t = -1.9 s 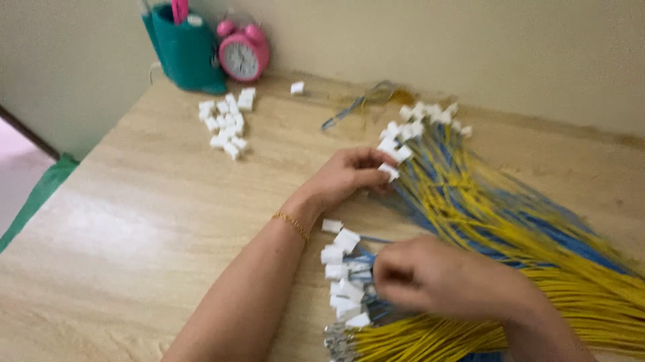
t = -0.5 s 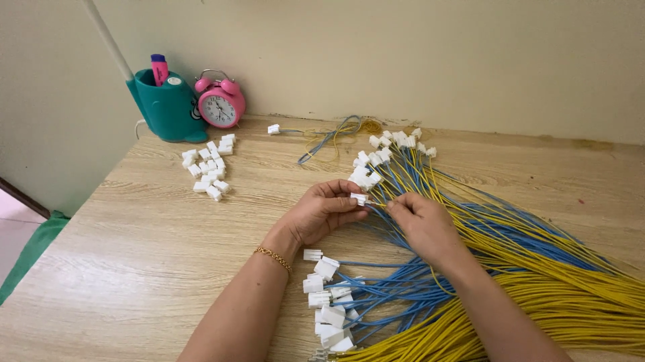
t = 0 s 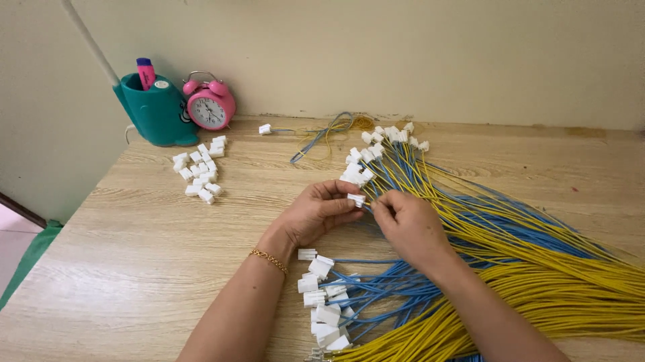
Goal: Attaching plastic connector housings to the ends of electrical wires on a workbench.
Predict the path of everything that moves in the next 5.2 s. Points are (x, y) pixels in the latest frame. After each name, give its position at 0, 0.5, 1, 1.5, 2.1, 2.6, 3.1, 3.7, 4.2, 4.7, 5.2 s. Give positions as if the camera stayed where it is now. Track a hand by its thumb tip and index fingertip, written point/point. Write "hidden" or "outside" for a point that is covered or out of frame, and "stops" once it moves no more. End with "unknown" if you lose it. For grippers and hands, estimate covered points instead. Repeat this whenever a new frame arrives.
white connector with blue wire: (356, 200) (362, 197) (354, 186) hidden hidden hidden hidden hidden hidden hidden hidden
white connector with blue wire: (307, 254) (307, 254) (307, 254) (329, 203) (348, 186) (347, 187) (347, 185) (349, 191) stops
yellow wire with metal terminal: hidden hidden hidden hidden hidden (361, 346) (358, 297) (373, 201) (374, 199) (369, 204) (366, 205)
left hand: (355, 204)/(357, 191) (363, 203)/(367, 189) (352, 188)/(355, 173) (332, 171)/(348, 181) (348, 187)/(355, 176) (349, 189)/(355, 178) (348, 188)/(352, 176) (350, 193)/(352, 184) (353, 199)/(354, 189) stops
right hand: (377, 204)/(377, 211) (380, 200)/(380, 203) (354, 255)/(359, 252) (373, 233)/(383, 236) (369, 336)/(370, 337) (366, 345)/(372, 349) (365, 293)/(360, 300) (384, 204)/(380, 209) (384, 203)/(384, 210) (373, 207)/(375, 211) (375, 206)/(374, 211)

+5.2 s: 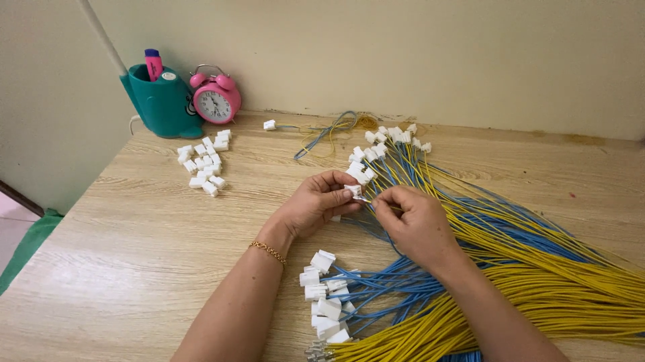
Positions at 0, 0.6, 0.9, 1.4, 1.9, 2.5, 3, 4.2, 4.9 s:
white connector with blue wire: hidden hidden hidden hidden hidden hidden hidden (361, 231) (360, 215)
bundle of yellow and blue wires with connectors: (443, 201) (443, 201) (443, 201) (443, 201) (443, 201) (443, 201) (443, 201) (468, 200) (452, 196)
left hand: (353, 194)/(356, 184) (352, 196)/(355, 186) (353, 197)/(356, 187) (351, 197)/(353, 187) (353, 197)/(356, 186) (353, 197)/(355, 187) (361, 202)/(364, 190) (358, 224)/(363, 219) (370, 220)/(373, 211)
right hand: (379, 202)/(377, 208) (384, 199)/(381, 205) (383, 196)/(382, 202) (379, 200)/(379, 205) (381, 200)/(384, 202) (382, 200)/(384, 204) (379, 199)/(377, 203) (398, 173)/(409, 148) (403, 338)/(400, 333)

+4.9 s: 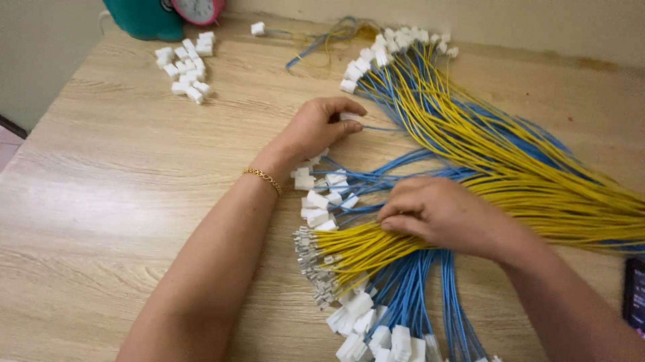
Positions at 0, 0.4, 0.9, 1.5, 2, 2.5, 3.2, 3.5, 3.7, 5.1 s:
white connector with blue wire: (351, 119) (352, 111) (346, 110) (344, 106) (345, 107) (350, 109) (354, 109) (346, 108) (347, 113) hidden
yellow wire with metal terminal: (378, 223) (359, 217) (389, 92) (369, 102) (367, 106) (365, 107) (365, 111) (360, 116) (364, 120) hidden
left hand: (361, 127)/(365, 118) (355, 115)/(359, 101) (343, 110)/(350, 101) (341, 107)/(349, 98) (343, 108)/(351, 98) (347, 108)/(354, 100) (354, 110)/(360, 100) (344, 107)/(349, 92) (344, 107)/(347, 92) (348, 95)/(359, 96)
right hand: (382, 228)/(380, 226) (360, 212)/(361, 217) (389, 87)/(383, 90) (379, 106)/(377, 104) (378, 109)/(375, 110) (372, 105)/(373, 110) (370, 108)/(369, 110) (366, 123)/(362, 113) (352, 172)/(357, 163) (368, 168)/(374, 163)

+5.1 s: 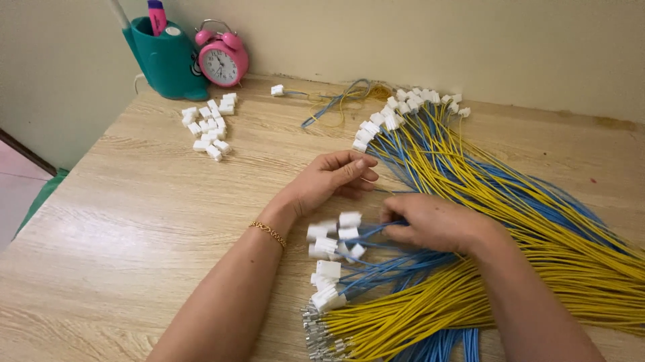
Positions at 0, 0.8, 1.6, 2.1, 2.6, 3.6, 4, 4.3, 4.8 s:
white connector with blue wire: (350, 219) (353, 194) hidden hidden hidden (362, 172) stops
yellow wire with metal terminal: hidden hidden hidden (361, 313) (357, 300) (392, 178) (387, 178) stops
left hand: (364, 162)/(375, 161) (357, 195)/(369, 169) (359, 183)/(364, 171) (361, 172)/(370, 166) (360, 164)/(367, 159) (357, 171)/(366, 164) stops
right hand: (384, 235)/(390, 228) (381, 217)/(381, 207) (377, 261)/(379, 257) (366, 320)/(374, 306) (362, 301)/(371, 301) (402, 183)/(401, 187) (397, 182)/(396, 188) stops

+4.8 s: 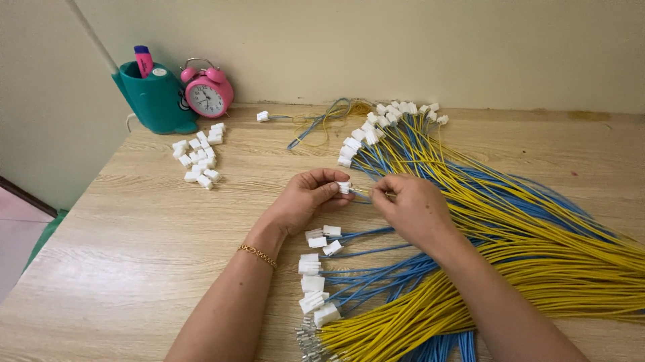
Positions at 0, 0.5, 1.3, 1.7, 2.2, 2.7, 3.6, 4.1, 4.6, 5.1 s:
white connector with blue wire: (332, 231) (332, 231) (332, 231) (332, 231) (332, 231) (332, 231) (332, 231) (332, 231) (335, 191) (333, 185)
yellow wire with metal terminal: (367, 193) (367, 195) (365, 195) (366, 193) (361, 198) (359, 195) (362, 198) (364, 199) (371, 204) (379, 210)
left hand: (338, 188)/(346, 179) (337, 189)/(345, 181) (337, 192)/(345, 186) (339, 193)/(347, 186) (343, 196)/(346, 186) (349, 198)/(352, 186) (347, 185)/(347, 168) (349, 189)/(348, 182) (336, 175)/(351, 180) (344, 187)/(349, 181)
right hand: (374, 194)/(373, 199) (372, 192)/(371, 196) (372, 192)/(372, 196) (374, 194)/(374, 198) (368, 197)/(369, 201) (362, 195)/(363, 199) (357, 207)/(349, 198) (353, 236)/(355, 236) (371, 209)/(366, 211) (364, 324)/(364, 327)

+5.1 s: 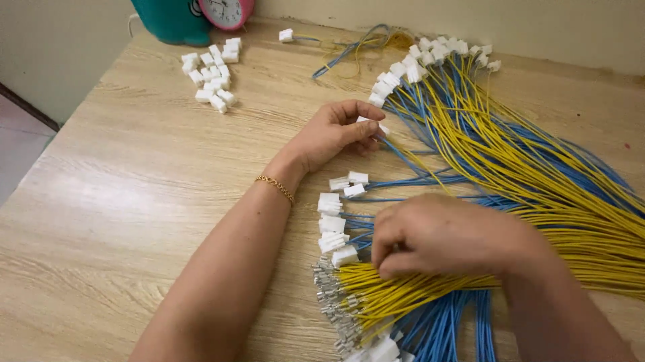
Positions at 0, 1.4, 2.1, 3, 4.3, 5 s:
white connector with blue wire: (364, 122) (372, 126) (375, 131) (385, 135) hidden (380, 135)
white connector with blue wire: (354, 190) (354, 190) (354, 190) (354, 190) (363, 163) hidden
yellow wire with metal terminal: (377, 270) (397, 132) (394, 134) (395, 136) (390, 136) (395, 147)
left hand: (377, 126)/(382, 120) (368, 125)/(379, 112) (374, 132)/(381, 120) (383, 134)/(388, 124) (375, 107)/(383, 116) (378, 127)/(382, 123)
right hand: (385, 271)/(384, 274) (410, 136)/(406, 149) (402, 138)/(400, 140) (402, 135)/(397, 139) (390, 166)/(388, 168) (390, 191)/(393, 189)

